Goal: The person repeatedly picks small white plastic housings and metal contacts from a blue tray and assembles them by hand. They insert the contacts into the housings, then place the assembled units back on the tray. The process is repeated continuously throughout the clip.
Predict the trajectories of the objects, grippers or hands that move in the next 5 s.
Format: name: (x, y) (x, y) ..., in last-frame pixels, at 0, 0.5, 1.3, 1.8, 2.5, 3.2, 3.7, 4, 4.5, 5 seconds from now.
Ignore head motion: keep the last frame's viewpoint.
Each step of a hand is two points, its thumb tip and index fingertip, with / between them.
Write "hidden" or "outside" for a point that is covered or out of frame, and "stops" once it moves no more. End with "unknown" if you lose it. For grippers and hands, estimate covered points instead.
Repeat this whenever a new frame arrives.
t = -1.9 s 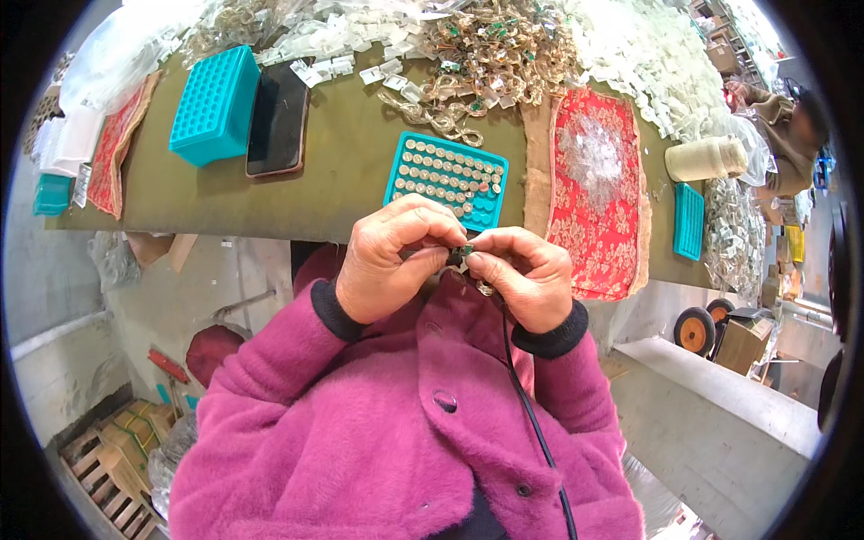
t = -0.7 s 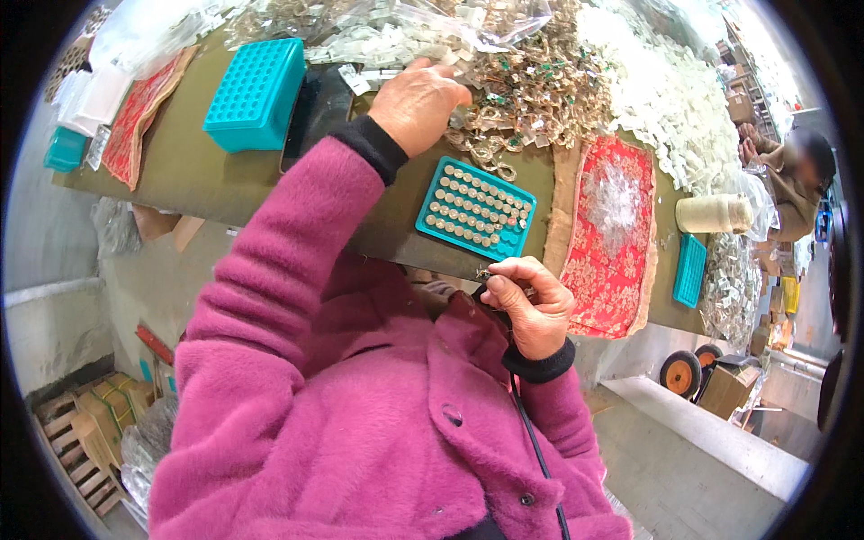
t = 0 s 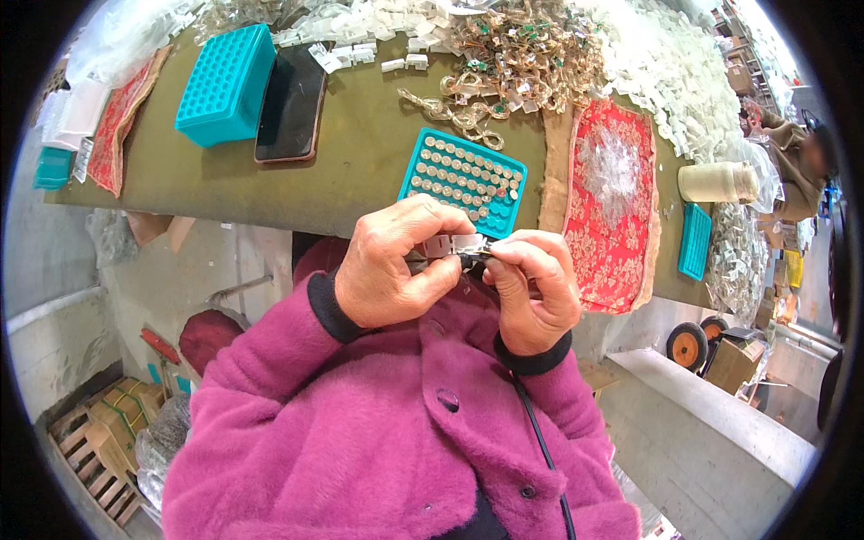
white hinged plastic housing: (452, 246) (452, 252) (443, 258) (452, 271) (405, 264) (438, 231) (451, 236) (454, 241) (453, 240) (425, 231)
coiled LED wire with circuit board: (489, 256) (484, 266) (497, 284) (497, 285) (443, 281) (449, 255) hidden hidden hidden (438, 266)
left hand: (448, 259)/(465, 231) (452, 267)/(463, 238) (446, 279)/(453, 248) (444, 281)/(453, 258) (413, 273)/(414, 260) (437, 257)/(451, 229) (450, 267)/(465, 242) (452, 271)/(464, 242) (449, 269)/(463, 243) (415, 251)/(435, 240)
right hand: (486, 264)/(499, 248) (476, 271)/(489, 259) (473, 280)/(479, 264) (470, 272)/(480, 267) (492, 232)/(500, 216) (481, 215)/(481, 204) (475, 264)/(468, 248) (472, 265)/(476, 246) (471, 266)/(480, 251) (479, 227)/(484, 219)

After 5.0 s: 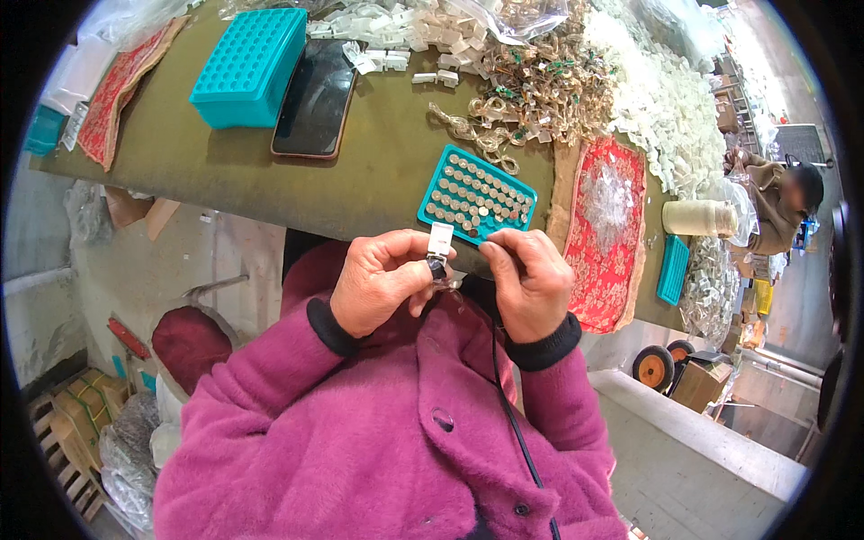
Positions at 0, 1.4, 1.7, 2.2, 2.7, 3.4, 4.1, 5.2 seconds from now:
white hinged plastic housing: (439, 246) (475, 279) (473, 289) (491, 300) (493, 300) (518, 275) (535, 292) (540, 310)
coiled LED wire with circuit board: (451, 281) hidden (484, 351) (511, 348) (505, 340) (532, 306) (508, 317) (500, 330)
left hand: (430, 264)/(449, 255) (468, 308)/(481, 276) (467, 312)/(483, 273) (469, 301)/(496, 289) (479, 297)/(506, 285) (508, 285)/(523, 267) (521, 293)/(536, 276) (537, 307)/(545, 298)
right hand: (491, 246)/(497, 239) (486, 300)/(481, 272) (482, 301)/(464, 310) (505, 305)/(493, 309) (499, 298)/(491, 304) (600, 263)/(606, 260) (553, 294)/(557, 291) (554, 310)/(553, 311)

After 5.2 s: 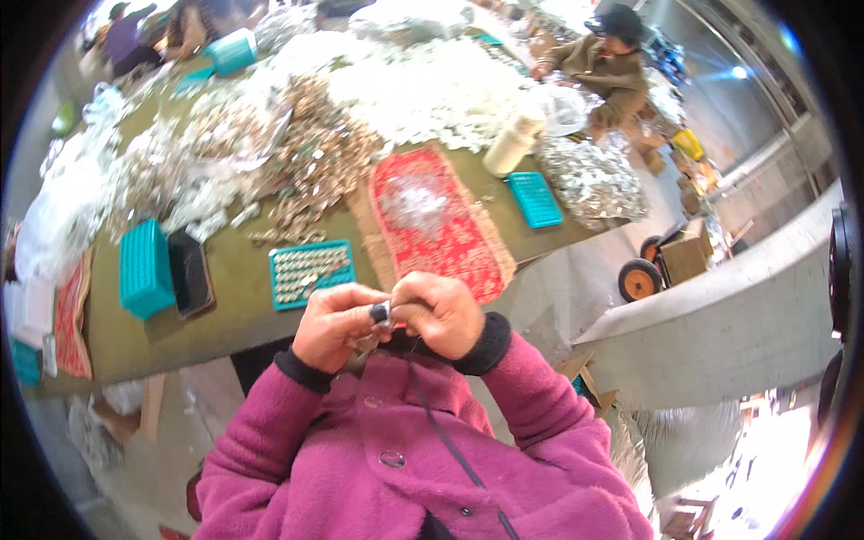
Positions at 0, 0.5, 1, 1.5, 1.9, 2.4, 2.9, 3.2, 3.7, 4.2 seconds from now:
white hinged plastic housing: (385, 313) (407, 261) (382, 163) (450, 159) (314, 152) hidden hidden hidden hidden hidden
coiled LED wire with circuit board: (365, 346) (409, 296) hidden hidden hidden hidden hidden hidden hidden hidden
coiled LED wire with circuit board: (267, 236) (267, 236) (267, 236) (267, 236) (267, 236) (267, 236) (278, 240) (300, 229) (365, 232) (374, 243)
coiled LED wire with green circuit board: hidden hidden hidden hidden hidden (283, 208) (283, 208) (319, 227) (384, 261) (387, 270)
left hand: (375, 312)/(386, 303) (399, 269)/(413, 244) (372, 178)/(368, 156) (434, 182)/(445, 151) (305, 181)/(300, 148) (252, 239)/(263, 220) (252, 243)/(258, 220) (292, 247)/(287, 240) (348, 267)/(351, 243) (355, 249)/(361, 232)
right hand: (398, 306)/(396, 307) (478, 280)/(480, 237) (677, 271)/(671, 251) (572, 274)/(566, 261) (434, 266)/(426, 260) (438, 270)/(432, 264) (405, 293)/(397, 288) (372, 283)/(361, 277) (379, 240)/(375, 235) (383, 251)/(379, 239)

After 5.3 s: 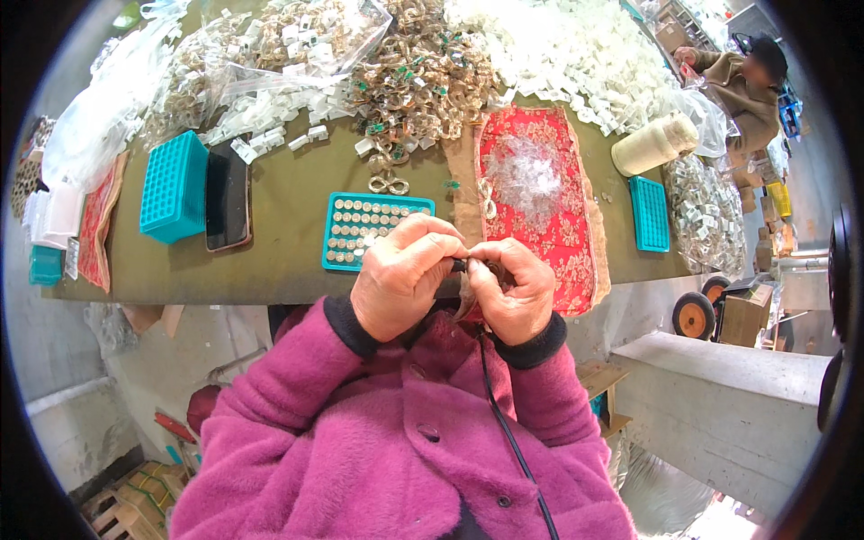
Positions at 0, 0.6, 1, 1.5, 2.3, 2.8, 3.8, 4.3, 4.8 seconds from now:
white hinged plastic housing: (308, 136) (308, 136) (320, 136) (406, 270) (385, 301) (373, 303) (374, 300) (360, 298) (373, 294)
coiled LED wire with circuit board: (486, 267) (455, 275) (475, 264) (452, 284) (414, 313) (401, 311) (418, 306) (399, 305) (400, 306)
left hand: (443, 257)/(459, 250) (412, 261)/(420, 247) (313, 139)/(317, 125) (414, 286)/(417, 256) (396, 314)/(397, 283) (389, 319)/(394, 288) (381, 312)/(391, 289) (377, 308)/(385, 294) (379, 311)/(392, 291)
right hand: (478, 264)/(474, 256) (460, 280)/(460, 265) (480, 263)/(481, 252) (451, 288)/(459, 272) (412, 308)/(410, 295) (412, 318)/(402, 303) (416, 305)/(414, 306) (432, 238)/(435, 212) (430, 231)/(430, 222)

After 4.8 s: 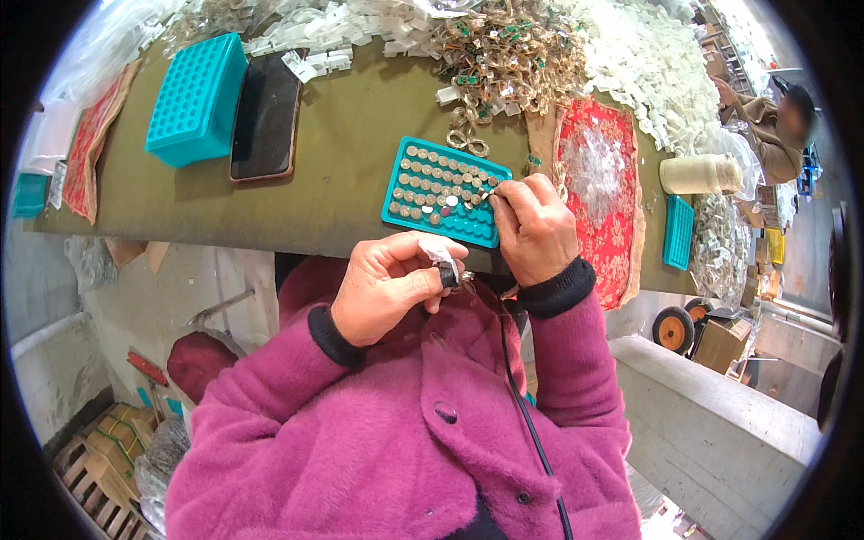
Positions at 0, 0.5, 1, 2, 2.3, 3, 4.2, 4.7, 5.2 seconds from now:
white hinged plastic housing: (441, 261) (451, 259) (458, 270) (417, 239) (447, 258) (465, 274) (489, 315) (483, 284) (491, 289)
coiled LED wire with circuit board: (464, 278) hidden hidden hidden hidden hidden hidden (505, 292) (507, 299)
left hand: (437, 279)/(457, 260) (449, 285)/(459, 252) (452, 293)/(461, 264) (420, 271)/(428, 232) (437, 282)/(448, 254) (468, 299)/(478, 269) (476, 321)/(492, 308) (479, 303)/(493, 278) (479, 298)/(495, 279)
right hand: (497, 201)/(501, 192) (470, 280)/(466, 281) (476, 283)/(475, 276) (448, 262)/(446, 262) (456, 267)/(458, 281) (483, 291)/(463, 285) (492, 313)/(492, 327) (553, 268)/(560, 258) (595, 226)/(602, 220)

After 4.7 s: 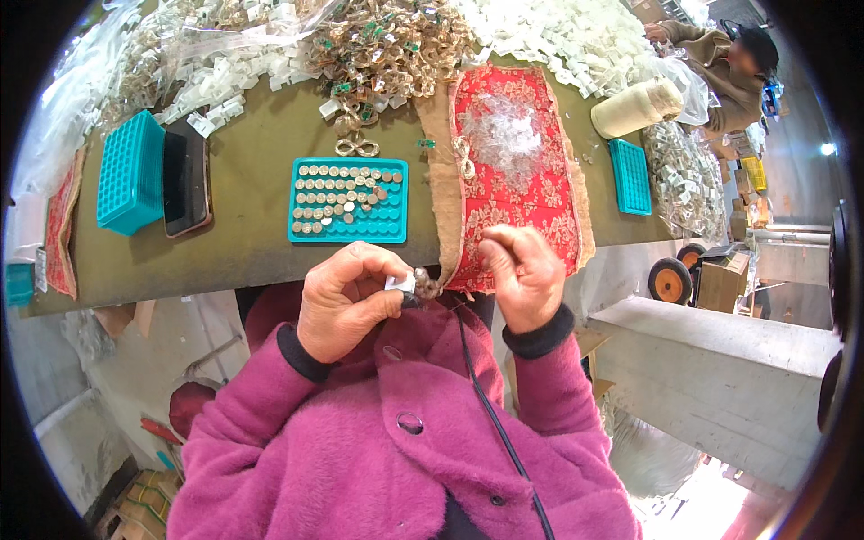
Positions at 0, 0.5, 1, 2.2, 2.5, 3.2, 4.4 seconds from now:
white hinged plastic housing: (401, 281) (413, 283) (410, 292) (400, 300) (398, 299) (391, 295) (393, 290)
coiled LED wire with circuit board: (427, 283) (431, 291) (414, 330) (364, 344) (366, 341) (364, 328) (362, 329)
left hand: (403, 300)/(408, 272) (404, 295)/(412, 272) (404, 307)/(386, 272) (384, 303)/(399, 276) (383, 302)/(399, 277) (368, 294)/(388, 271) (370, 285)/(394, 270)
right hand: (481, 247)/(486, 235) (526, 193)/(532, 185) (517, 212)/(517, 196) (419, 289)/(413, 279) (416, 286)/(412, 275) (408, 297)/(412, 289) (403, 295)/(411, 281)

